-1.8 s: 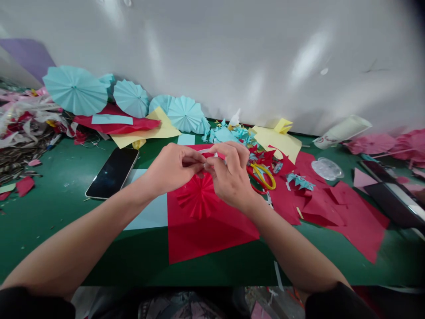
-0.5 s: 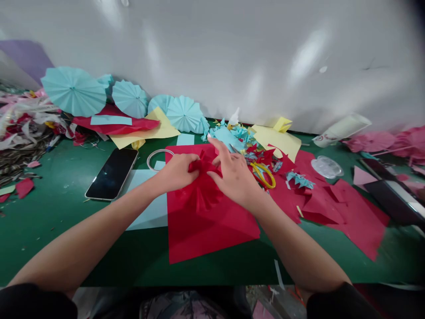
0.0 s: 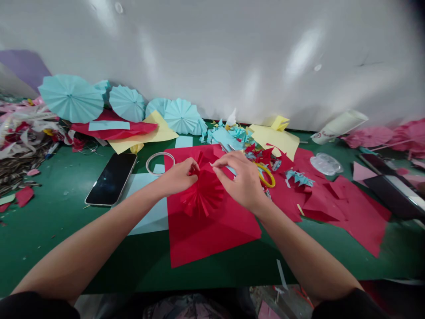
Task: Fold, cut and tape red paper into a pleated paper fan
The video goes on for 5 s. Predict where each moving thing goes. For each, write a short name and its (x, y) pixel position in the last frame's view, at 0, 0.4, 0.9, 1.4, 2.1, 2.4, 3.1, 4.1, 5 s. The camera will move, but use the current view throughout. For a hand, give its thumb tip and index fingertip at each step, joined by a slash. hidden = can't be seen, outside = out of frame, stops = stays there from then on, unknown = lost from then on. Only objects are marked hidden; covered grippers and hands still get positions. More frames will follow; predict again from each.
red pleated paper fan: (202, 191) (203, 193) (204, 199) (206, 200) (208, 201) (209, 201) (209, 193) stops
short white tape strip: (212, 165) (209, 185) (209, 186) (209, 189) (211, 188) (211, 186) (210, 181) (209, 184) (210, 184)
left hand: (196, 176)/(199, 172) (201, 177)/(205, 172) (206, 177)/(209, 182) (206, 179)/(211, 186) (206, 184)/(213, 190) (203, 191)/(213, 186) (199, 180)/(206, 176) (202, 180)/(210, 181) (203, 182)/(207, 185)
right hand: (218, 166)/(215, 169) (213, 187)/(213, 188) (213, 185)/(218, 180) (219, 189)/(215, 182) (215, 187)/(217, 183) (216, 188)/(218, 185) (220, 182)/(221, 178) (218, 182)/(215, 176) (217, 184)/(215, 186)

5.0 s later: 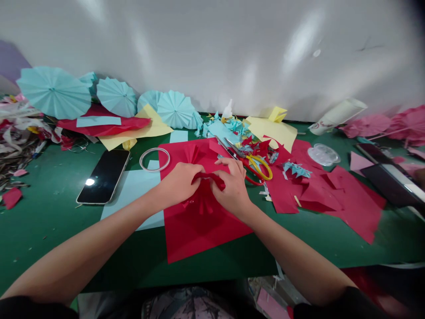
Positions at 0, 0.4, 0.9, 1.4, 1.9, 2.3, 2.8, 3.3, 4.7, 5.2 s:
red pleated paper fan: (205, 189) (205, 189) (206, 186) (207, 189) (207, 189) (207, 189) (207, 189) (206, 189) (190, 181) (198, 188)
short white tape strip: (205, 179) (208, 177) (210, 177) hidden hidden hidden hidden hidden (224, 163) hidden
left hand: (198, 177)/(203, 180) (198, 175)/(203, 174) (200, 176)/(202, 179) (203, 178)/(207, 180) (203, 179)/(207, 183) (204, 179)/(206, 184) (203, 178)/(207, 180) (204, 178)/(207, 183) (183, 168)/(185, 163) (190, 171)/(196, 174)
right hand: (213, 179)/(211, 180) (215, 178)/(212, 178) (212, 180)/(212, 184) (210, 179)/(210, 184) (210, 181)/(207, 186) (210, 182)/(207, 186) (211, 182)/(208, 186) (211, 181)/(208, 186) (224, 168)/(222, 177) (213, 177)/(210, 170)

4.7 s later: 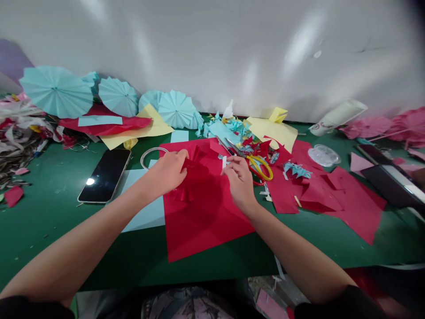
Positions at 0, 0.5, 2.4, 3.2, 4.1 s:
white tape roll: (155, 159) (155, 159) (163, 154) (184, 140) (187, 141)
red pleated paper fan: (191, 180) (200, 187) (186, 191) stops
left hand: (184, 167)/(186, 163) (191, 170)/(197, 173) (169, 158)/(166, 161) (188, 157)/(190, 156) (187, 155)/(192, 154)
right hand: (225, 168)/(223, 176) (214, 177)/(211, 170) (220, 171)/(214, 166) (203, 156)/(189, 145) (204, 158)/(205, 159)

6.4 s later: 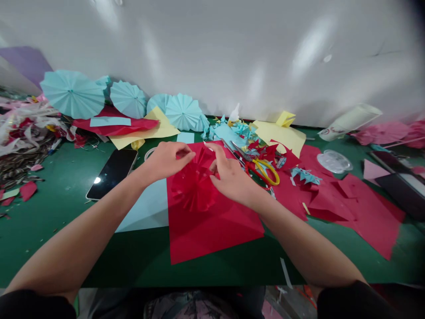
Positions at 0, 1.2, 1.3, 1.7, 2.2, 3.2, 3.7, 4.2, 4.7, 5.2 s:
red pleated paper fan: (195, 187) (202, 184) (202, 185) (201, 185) (200, 186) (208, 188) (212, 187) (210, 185) stops
short white tape strip: (205, 144) (205, 137) (211, 138) (205, 162) (206, 170) (206, 172) (206, 170) (208, 173) hidden hidden
left hand: (193, 155)/(190, 159) (199, 167)/(202, 166) (197, 165)/(199, 166) (196, 164)/(199, 165) (196, 164)/(200, 166) (202, 173)/(205, 171) (203, 171)/(202, 171) (201, 172)/(204, 172) (200, 175)/(206, 175) (200, 177)/(209, 174)
right hand: (215, 174)/(205, 146) (215, 166)/(206, 140) (214, 162)/(208, 142) (213, 162)/(208, 165) (212, 169)/(209, 155) (213, 170)/(209, 156) (219, 165)/(216, 151) (213, 169)/(209, 163) (218, 168)/(212, 172) (220, 170)/(212, 175)

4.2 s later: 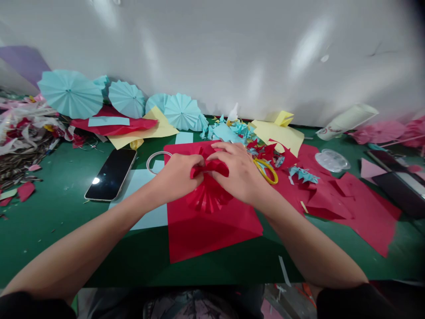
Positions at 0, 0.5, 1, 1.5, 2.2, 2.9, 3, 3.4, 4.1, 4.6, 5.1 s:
right hand: (212, 168)/(208, 163) (217, 168)/(211, 171) (219, 170)/(211, 174) (219, 171)/(210, 176) (222, 172)/(209, 176) (211, 168)/(209, 176) (212, 168)/(209, 176) (211, 171)/(209, 179) (210, 167)/(206, 172) stops

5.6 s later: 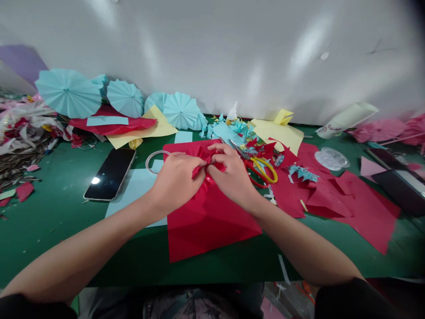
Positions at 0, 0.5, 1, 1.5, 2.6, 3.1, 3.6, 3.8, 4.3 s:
white tape roll: (159, 162) (159, 162) (159, 162) hidden (195, 152) (199, 146) (202, 147) (203, 147) (197, 149)
red pleated paper fan: (205, 182) (200, 181) (197, 182) (197, 197) stops
short white tape strip: (207, 165) (207, 166) (222, 173) (224, 176) (224, 176) (224, 176) (224, 176) (224, 176) hidden
left hand: (202, 166)/(207, 169) (196, 161)/(198, 164) (192, 163)/(195, 163) (178, 163)/(176, 165) (199, 157)/(205, 148) (198, 158)/(207, 147) (203, 166)/(209, 157) (204, 165)/(209, 159) (205, 168)/(208, 166)
right hand: (209, 165)/(210, 172) (208, 168)/(210, 176) (227, 164)/(230, 173) (244, 163)/(236, 164) (209, 164)/(200, 143) (210, 162)/(201, 149) (212, 155)/(209, 136) (213, 154)/(210, 139) (213, 158)/(207, 145)

